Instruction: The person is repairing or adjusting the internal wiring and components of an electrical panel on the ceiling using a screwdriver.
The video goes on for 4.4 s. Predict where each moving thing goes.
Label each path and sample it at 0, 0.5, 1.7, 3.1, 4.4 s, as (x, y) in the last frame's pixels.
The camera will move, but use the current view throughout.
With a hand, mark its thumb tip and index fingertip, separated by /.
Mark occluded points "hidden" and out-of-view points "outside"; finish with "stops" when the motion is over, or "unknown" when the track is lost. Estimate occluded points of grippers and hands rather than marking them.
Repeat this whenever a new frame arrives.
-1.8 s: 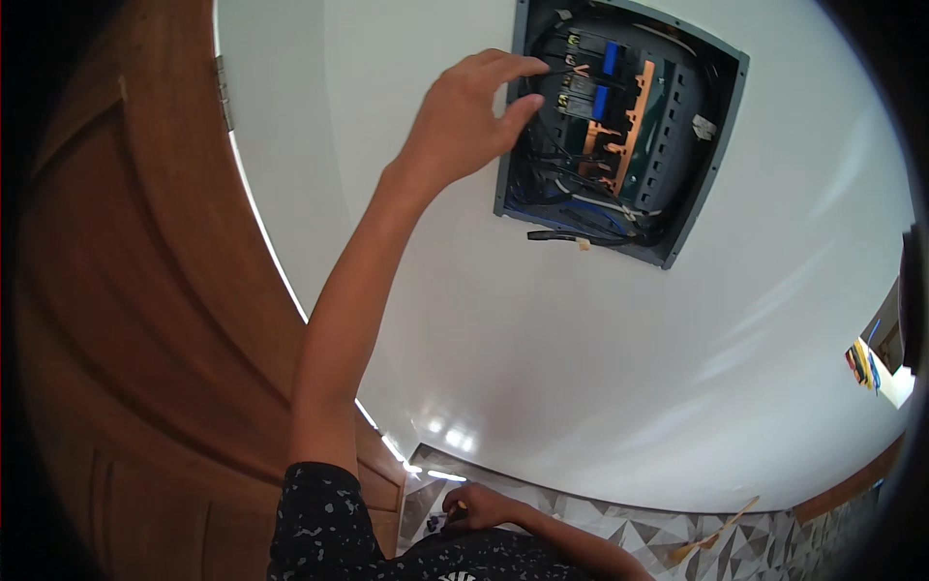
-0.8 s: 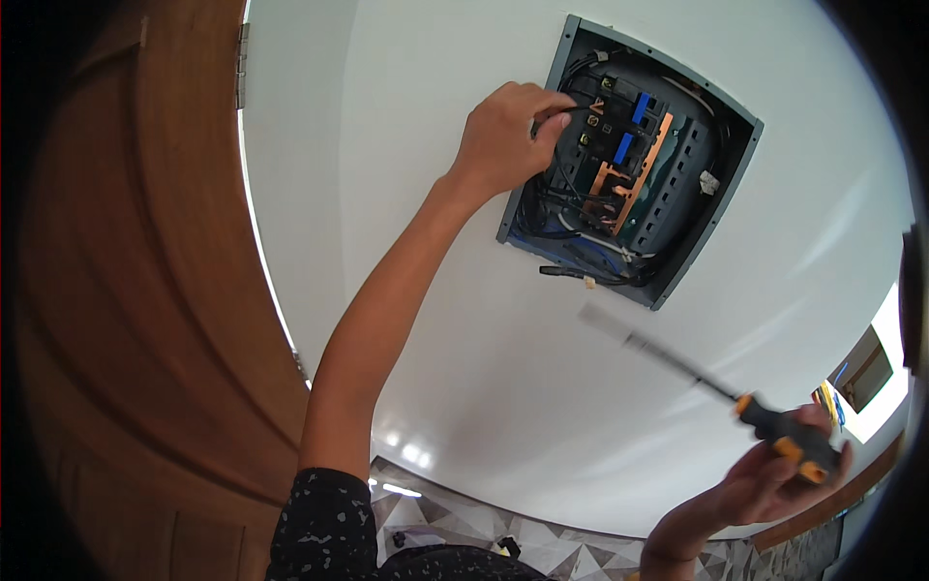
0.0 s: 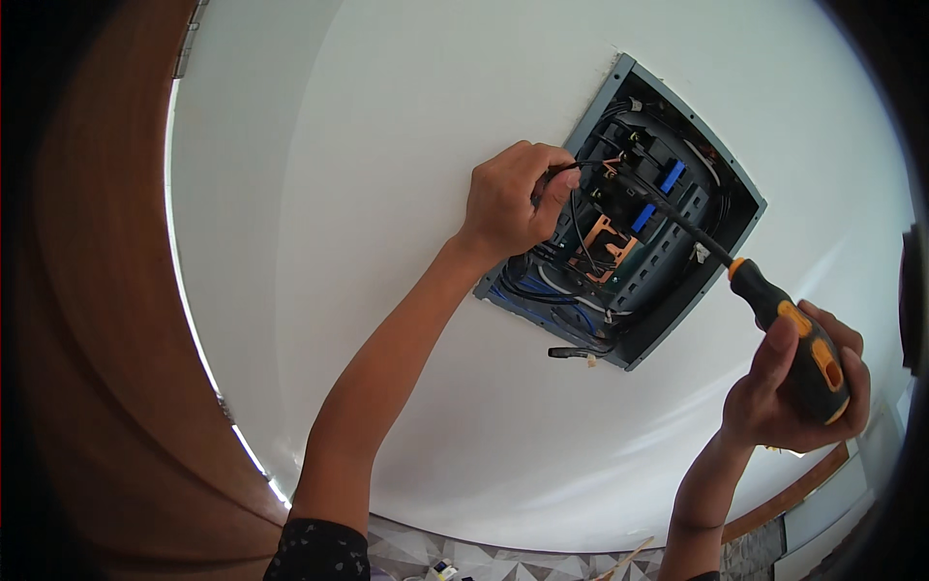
black and orange screwdriver: (734, 269) (716, 250) (688, 244) (702, 234) (689, 238)
right hand: (771, 317)/(854, 346) (762, 303)/(853, 323) (727, 339)/(813, 300) (750, 309)/(822, 267) (722, 331)/(767, 281)

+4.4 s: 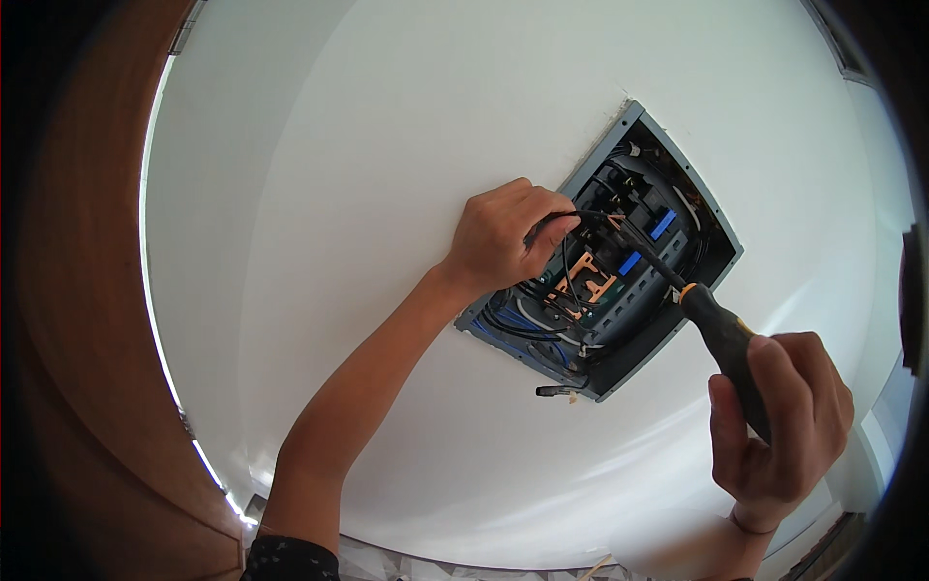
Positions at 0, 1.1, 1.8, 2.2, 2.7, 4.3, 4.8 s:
black and orange screwdriver: (690, 293) (726, 454) (678, 430) (649, 415) (641, 405) (603, 393) (611, 371)
black wire with forked copper end: (586, 214) (591, 208) (559, 221) (578, 226) (579, 213) (567, 236) (553, 193)
left hand: (576, 219)/(563, 216) (549, 224)/(567, 188) (546, 223)/(560, 216) (539, 232)/(555, 217) (544, 235)/(565, 223) (564, 220)/(547, 222) (553, 212)/(560, 197)
right hand: (711, 377)/(758, 337) (788, 461)/(782, 463) (556, 309)/(567, 300) (636, 264)/(627, 259) (651, 258)/(672, 234) (582, 252)/(599, 258) (601, 268)/(601, 262)

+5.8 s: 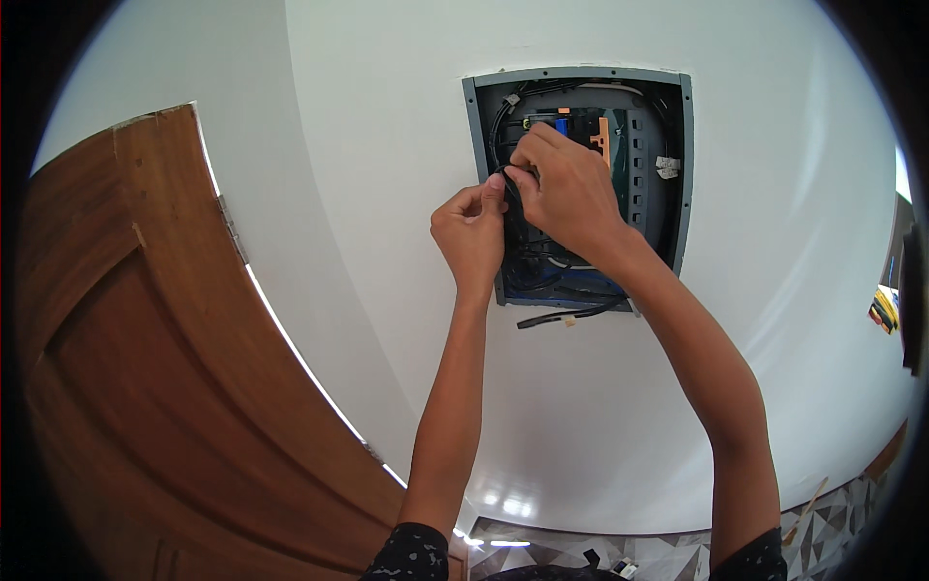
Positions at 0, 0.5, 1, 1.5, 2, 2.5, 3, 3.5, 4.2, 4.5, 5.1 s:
black and orange screwdriver: (613, 260) (607, 248) (614, 248) (640, 250) (597, 248) (629, 244) (640, 258) (594, 261) (624, 263) (637, 264) hidden
left hand: (499, 174)/(500, 191) (495, 175)/(496, 182) (502, 184)/(515, 188) (492, 173)/(513, 183) (499, 163)/(524, 194) (499, 186)/(493, 172) (485, 180)/(493, 163) (497, 174)/(506, 166) (495, 177)/(501, 154) (489, 178)/(505, 159) (491, 172)/(494, 157)
right hand: (511, 174)/(526, 171) (522, 171)/(516, 163) (540, 159)/(533, 154) (526, 173)/(543, 189) (517, 151)/(521, 160) (536, 148)/(537, 150) (557, 157)/(552, 155) (516, 161)/(525, 179) (529, 167)/(528, 150) (557, 168)/(564, 155) (531, 242)/(540, 239)

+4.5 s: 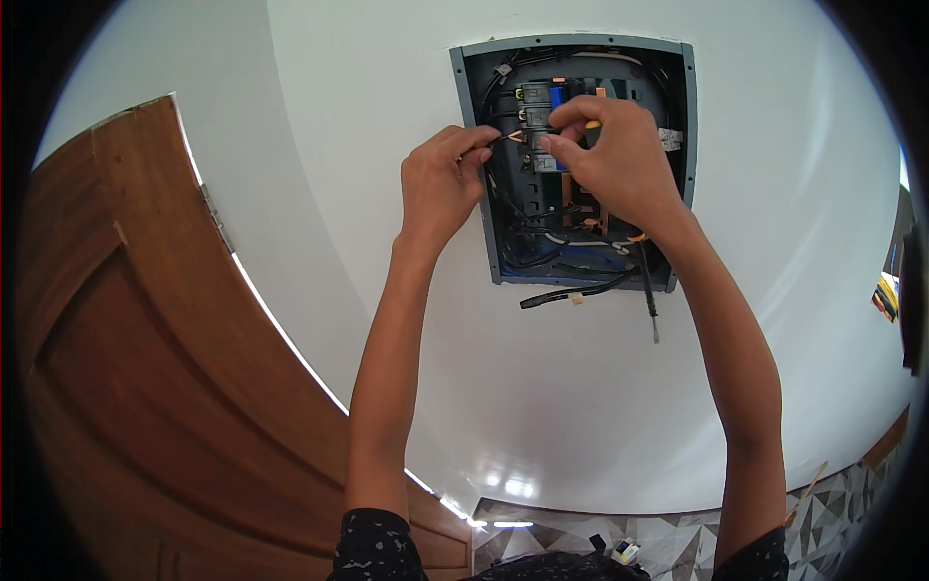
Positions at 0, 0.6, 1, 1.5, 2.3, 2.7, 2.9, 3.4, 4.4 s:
black wire with forked copper end: (499, 137) (489, 132) (481, 131) (492, 149) (497, 135) (485, 144) (476, 145) (481, 136) (486, 133)
left hand: (480, 152)/(496, 132) (481, 145)/(485, 129) (475, 145)/(479, 130) (476, 150)/(484, 139) (473, 114)/(458, 118) (467, 118)/(456, 113) (468, 105)/(455, 102) (473, 86)/(470, 81) (483, 80)/(472, 77)
right hand: (551, 138)/(558, 126) (525, 217)/(535, 214) (532, 224)/(534, 214) (527, 223)/(516, 190) (551, 211)/(546, 194) (532, 202)/(530, 198) (527, 206)/(527, 208) stops

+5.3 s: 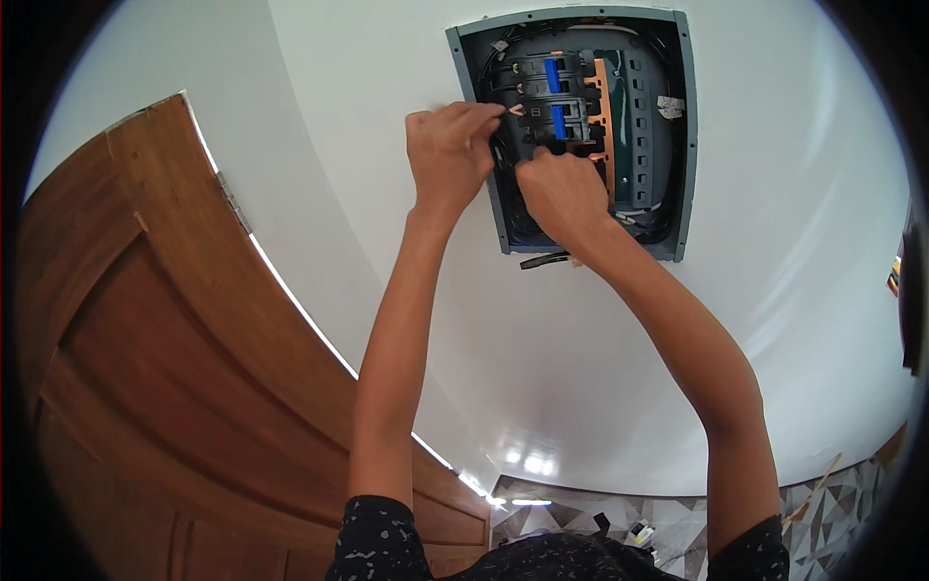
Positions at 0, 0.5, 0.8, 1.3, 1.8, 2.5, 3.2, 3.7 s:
black and orange screwdriver: hidden hidden (648, 281) (643, 279) hidden hidden (636, 271) (628, 267)
black wire with forked copper end: (504, 112) (515, 109) (518, 108) (524, 106) (523, 110) (521, 111) hidden hidden
left hand: (487, 120)/(497, 113) (499, 123)/(509, 110) (500, 116)/(509, 108) (505, 117)/(519, 105) (517, 118)/(523, 109) (498, 118)/(515, 106) (507, 132)/(522, 117) (524, 116)/(531, 111)
right hand: (539, 183)/(541, 182) (553, 175)/(550, 167) (559, 175)/(555, 168) (561, 177)/(556, 170) (559, 178)/(555, 175) (560, 175)/(556, 171) (567, 181)/(560, 172) (568, 183)/(562, 171)

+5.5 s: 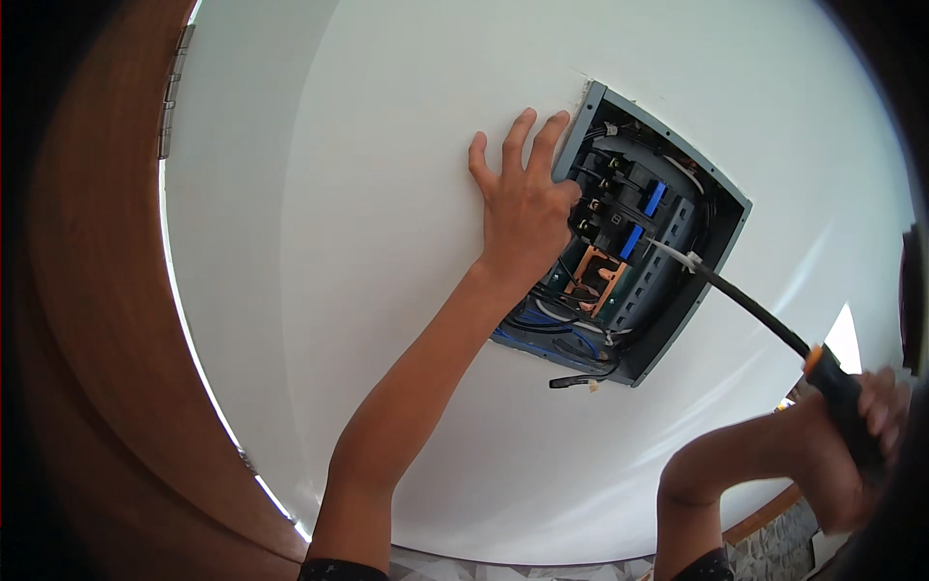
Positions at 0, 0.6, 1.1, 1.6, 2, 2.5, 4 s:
black and orange screwdriver: hidden (736, 281) (720, 304) (698, 280) (698, 286) (697, 288) (662, 285)
left hand: (558, 199)/(566, 202) (564, 200)/(572, 207) (564, 201)/(573, 208) (566, 203)/(573, 209) (568, 202)/(574, 210) (577, 196)/(567, 213) (569, 198)/(575, 209)

